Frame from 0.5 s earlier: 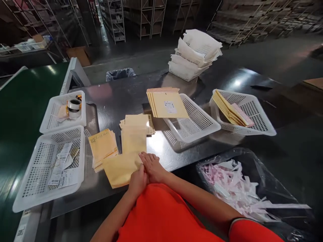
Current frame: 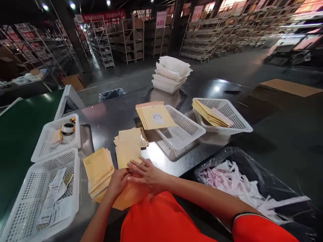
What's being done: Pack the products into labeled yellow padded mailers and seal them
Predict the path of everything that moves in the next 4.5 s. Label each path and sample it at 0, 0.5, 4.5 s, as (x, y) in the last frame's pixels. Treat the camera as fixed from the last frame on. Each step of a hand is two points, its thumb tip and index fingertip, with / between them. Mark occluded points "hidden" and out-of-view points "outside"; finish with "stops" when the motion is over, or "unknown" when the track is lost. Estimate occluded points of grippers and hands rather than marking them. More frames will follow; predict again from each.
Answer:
small yellow padded mailer: (129, 192) (117, 190) hidden
labeled yellow padded mailer: (157, 116) (157, 116) (161, 124)
stack of labeled yellow mailers: (152, 116) (152, 116) (155, 125)
left hand: (130, 171)/(132, 177) (140, 172)/(141, 175) (154, 147)/(152, 152)

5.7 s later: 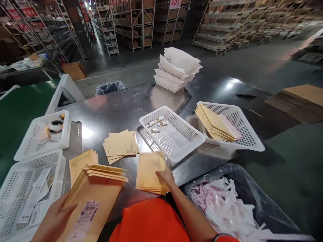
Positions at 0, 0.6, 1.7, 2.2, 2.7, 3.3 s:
labeled yellow padded mailer: (93, 208) (116, 198) (120, 197) (98, 192) (78, 207) (107, 195)
stack of labeled yellow mailers: (96, 198) (125, 193) (133, 188) stops
stack of plain yellow envelopes: (151, 172) (160, 174) stops
yellow envelope insert: hidden hidden hidden hidden (165, 171) (171, 178)
small white tube with gold band: (155, 130) (155, 130) (147, 160) (104, 198) hidden hidden
left hand: (81, 199)/(79, 191) (111, 179)/(114, 171) (132, 190)/(138, 182) (105, 203)/(105, 202) (99, 203)/(99, 199) (115, 182)/(116, 185)
right hand: (159, 173)/(162, 170) (167, 172)/(170, 167) (146, 159)/(145, 156) (157, 163)/(156, 158) (175, 177)/(181, 183) (186, 177)/(185, 180)

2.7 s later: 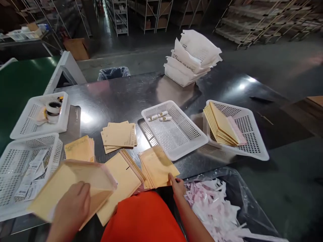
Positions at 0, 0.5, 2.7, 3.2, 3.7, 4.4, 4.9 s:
labeled yellow padded mailer: (71, 190) (100, 182) (105, 182) (104, 183) (103, 185) (101, 187) (101, 190)
yellow envelope insert: (160, 166) (165, 174) (128, 133) (127, 135) (126, 136) (135, 159) (127, 163)
left hand: (92, 189)/(93, 185) (109, 171)/(110, 174) (112, 175)/(115, 179) (112, 174)/(114, 179) unknown
right hand: (169, 173)/(174, 179) (181, 175)/(179, 177) (135, 129)/(136, 129) (135, 134)/(134, 128) (134, 133)/(135, 131) (137, 145)/(135, 140) (127, 152)/(127, 148)

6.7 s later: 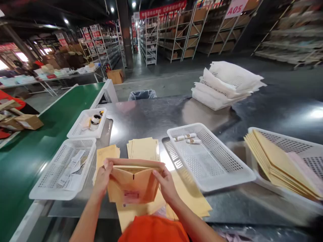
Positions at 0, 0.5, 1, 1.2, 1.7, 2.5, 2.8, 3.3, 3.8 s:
labeled yellow padded mailer: (133, 184) (129, 201) (128, 198) (127, 199) (127, 199) (127, 197) (127, 198) (124, 199) (123, 199)
pink adhesive backing strip: hidden (147, 183) (149, 183) (148, 183) (147, 182) (167, 181) (164, 182) (161, 184) (161, 198)
left hand: (114, 159)/(118, 164) (135, 172)/(138, 169) (143, 197)/(141, 182) (144, 201)/(142, 185) (146, 203)/(143, 186) (146, 203)/(141, 185) (143, 202)/(141, 185) (141, 202)/(134, 183) (139, 208)/(133, 183)
right hand: (152, 169)/(151, 165) (149, 194)/(148, 197) (160, 208)/(158, 206) (159, 210)/(156, 209) (156, 205)/(156, 204) (148, 184)/(151, 185) (153, 186)/(153, 188) (143, 194)/(142, 193) (147, 198)/(147, 199)

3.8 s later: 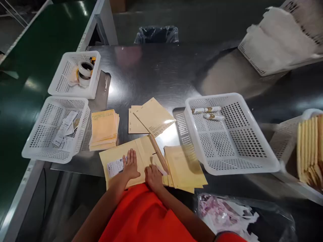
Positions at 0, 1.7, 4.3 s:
labeled yellow padded mailer: (145, 153) (145, 153) (129, 162)
left hand: (138, 174)/(134, 152) (149, 163)/(158, 157) (145, 166)/(148, 165)
right hand: (147, 167)/(146, 167) (212, 138)/(212, 131) unknown

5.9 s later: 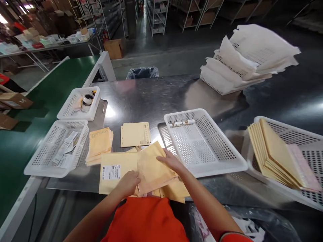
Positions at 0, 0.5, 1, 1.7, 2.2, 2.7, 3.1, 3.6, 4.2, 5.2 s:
labeled yellow padded mailer: (120, 173) (125, 172) (131, 172) (122, 176) (123, 174) (122, 175) (123, 174) (123, 174) (121, 175) (120, 176)
yellow envelope insert: (155, 168) (159, 163) hidden hidden hidden hidden hidden hidden hidden hidden
pink adhesive backing strip: hidden hidden (155, 167) (142, 161) (143, 167) (157, 172) (170, 177) (173, 179) (165, 180) (158, 185)
left hand: (135, 184)/(137, 184) (141, 184)/(141, 184) (148, 176)/(151, 174) (134, 181)/(132, 165) (136, 183)/(130, 167) (136, 182)/(130, 167) (136, 183)/(131, 167) (136, 182)/(131, 167) (136, 182)/(131, 167) (128, 182)/(126, 167)
right hand: (158, 156)/(157, 151) (163, 154)/(162, 152) (144, 164)/(142, 162) (146, 175)/(144, 175) (148, 187)/(150, 187) unknown

